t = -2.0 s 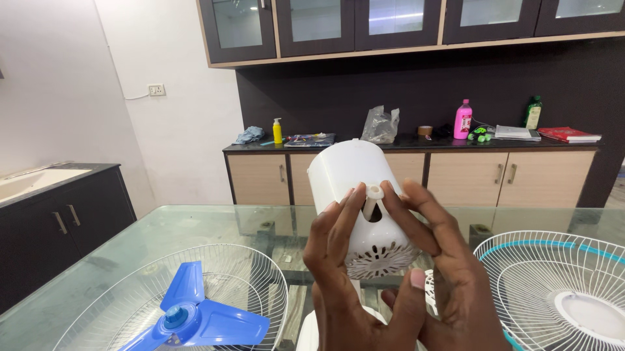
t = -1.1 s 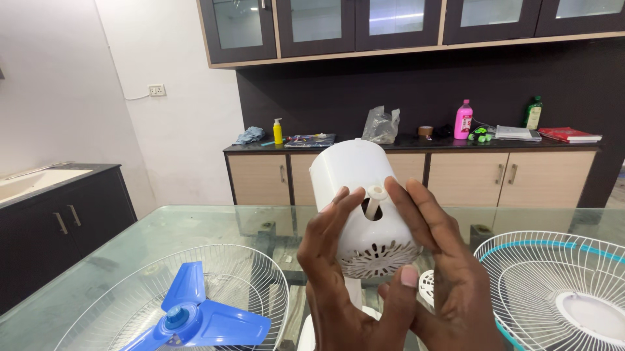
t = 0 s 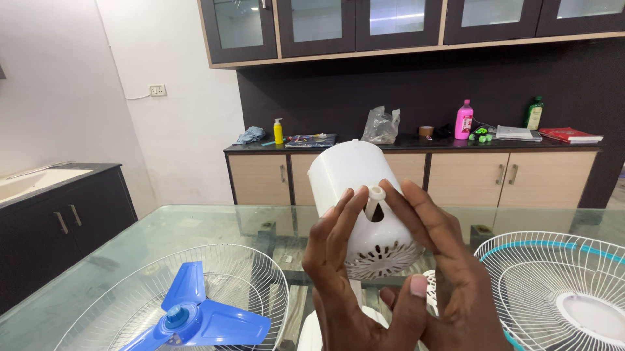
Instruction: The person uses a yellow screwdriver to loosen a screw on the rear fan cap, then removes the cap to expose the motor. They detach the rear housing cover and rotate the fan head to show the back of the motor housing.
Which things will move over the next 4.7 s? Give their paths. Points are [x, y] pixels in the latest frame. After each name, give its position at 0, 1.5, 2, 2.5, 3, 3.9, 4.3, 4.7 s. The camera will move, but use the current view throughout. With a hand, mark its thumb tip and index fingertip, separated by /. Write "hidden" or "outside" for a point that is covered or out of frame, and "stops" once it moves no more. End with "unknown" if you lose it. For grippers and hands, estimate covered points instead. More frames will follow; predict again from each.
left hand: [417, 271]/[330, 209] [421, 275]/[331, 196] [410, 266]/[326, 206] [425, 277]/[335, 194] [417, 273]/[332, 209] [414, 274]/[333, 207] [420, 277]/[331, 200] [417, 277]/[342, 206]
right hand: [382, 288]/[406, 183] [391, 290]/[399, 200] [378, 291]/[402, 184] [396, 275]/[408, 193] [394, 261]/[421, 179] [385, 279]/[429, 179] [395, 267]/[437, 178] [387, 272]/[420, 182]

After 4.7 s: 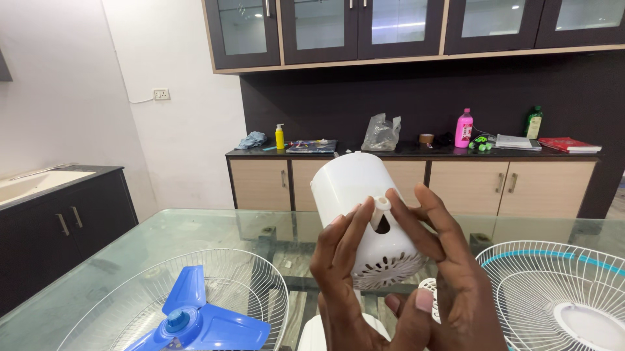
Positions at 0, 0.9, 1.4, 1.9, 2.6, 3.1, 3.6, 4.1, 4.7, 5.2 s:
left hand: [421, 284]/[348, 212] [422, 281]/[336, 204] [405, 267]/[339, 202] [406, 277]/[337, 204] [429, 282]/[343, 211] [417, 281]/[335, 218] [418, 282]/[322, 208] [418, 288]/[330, 214] [421, 283]/[338, 223] [418, 290]/[328, 211]
right hand: [392, 278]/[424, 190] [395, 287]/[421, 198] [385, 289]/[433, 186] [402, 276]/[446, 186] [400, 278]/[439, 191] [389, 284]/[440, 188] [396, 276]/[441, 190] [392, 286]/[439, 187] [386, 288]/[451, 188] [395, 282]/[439, 190]

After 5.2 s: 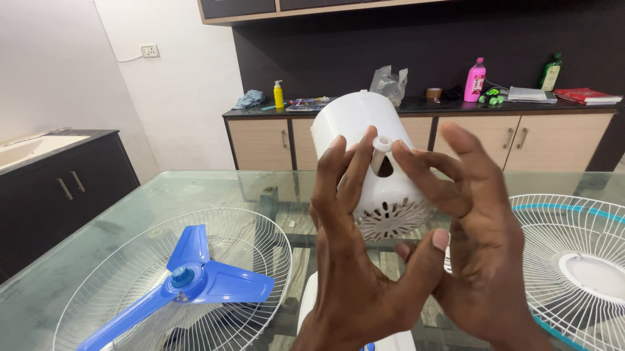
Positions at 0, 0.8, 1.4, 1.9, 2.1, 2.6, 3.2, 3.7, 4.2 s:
white oscillation knob: [382, 146] [381, 145] [384, 150] [387, 153] [389, 151] [386, 153] [395, 155] stops
left hand: [430, 239]/[331, 153] [434, 233]/[329, 156] [433, 235]/[331, 163] [425, 235]/[329, 157] [430, 232]/[343, 166] [442, 249]/[341, 150] [429, 244]/[332, 165] [444, 244]/[338, 159] [433, 236]/[348, 163]
right hand: [405, 231]/[457, 131] [402, 235]/[444, 137] [407, 231]/[449, 132] [403, 231]/[464, 130] [399, 236]/[437, 135] [406, 250]/[421, 157] [395, 252]/[431, 140] [409, 243]/[457, 138] [389, 256]/[445, 137]

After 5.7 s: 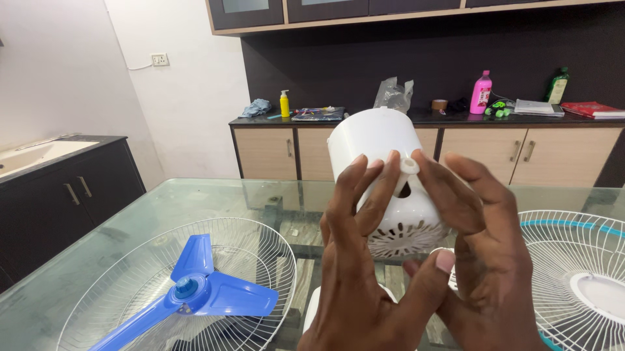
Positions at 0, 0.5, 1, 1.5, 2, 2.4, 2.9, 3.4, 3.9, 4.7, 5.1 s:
white fan motor housing: [386, 179] [379, 180] [382, 179] [377, 179] [376, 184] [372, 180] [376, 181] [373, 180] [370, 175] [374, 176] [375, 177]
white oscillation knob: [408, 169] [397, 168] [394, 168] [395, 169] [393, 174] [384, 170] [393, 169] [384, 168] [383, 160] [387, 161] [389, 163]
left hand: [438, 257]/[356, 169] [437, 265]/[351, 174] [420, 246]/[328, 170] [436, 256]/[348, 165] [421, 247]/[326, 173] [431, 253]/[335, 178] [419, 245]/[325, 177] [421, 237]/[325, 164] [425, 241]/[325, 160] [431, 239]/[329, 166] [428, 243]/[332, 161]
right hand: [407, 265]/[444, 162] [405, 257]/[451, 162] [413, 244]/[478, 146] [423, 242]/[472, 152] [396, 258]/[461, 156] [407, 253]/[463, 156] [397, 255]/[455, 154] [403, 246]/[465, 151] [395, 252]/[452, 146] [406, 252]/[462, 145] [402, 251]/[473, 144]

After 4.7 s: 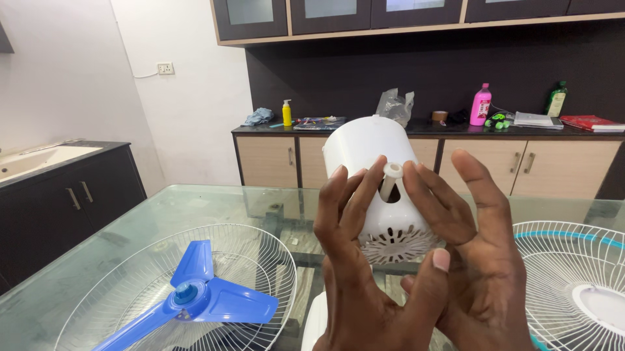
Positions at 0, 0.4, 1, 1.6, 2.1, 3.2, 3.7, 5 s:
left hand: [436, 249]/[337, 176] [433, 253]/[340, 171] [435, 259]/[341, 170] [443, 255]/[337, 169] [420, 253]/[341, 188] [439, 263]/[362, 176] [415, 247]/[355, 177] [430, 253]/[347, 175]
right hand: [411, 262]/[466, 158] [407, 261]/[477, 157] [409, 264]/[471, 156] [403, 273]/[455, 159] [403, 265]/[455, 157] [414, 265]/[426, 172] [417, 260]/[446, 168] [408, 264]/[427, 173]

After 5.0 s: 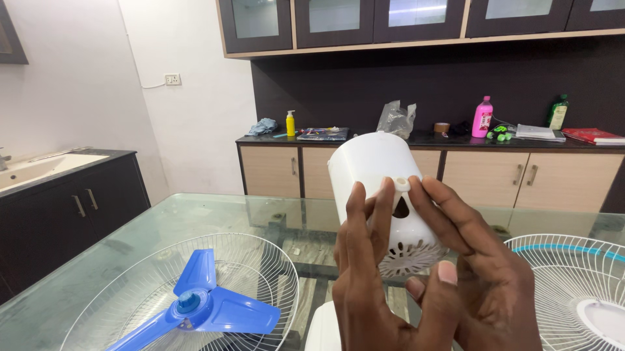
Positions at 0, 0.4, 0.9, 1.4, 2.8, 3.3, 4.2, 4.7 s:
left hand: [436, 265]/[355, 188] [419, 251]/[344, 183] [443, 266]/[354, 183] [430, 254]/[347, 173] [419, 246]/[335, 175] [425, 248]/[341, 177] [415, 242]/[325, 173] [423, 262]/[334, 174]
right hand: [414, 275]/[432, 187] [430, 266]/[453, 186] [413, 270]/[427, 187] [429, 251]/[449, 186] [398, 190]/[447, 141] [405, 241]/[462, 155] [398, 236]/[456, 155] [395, 240]/[442, 164]

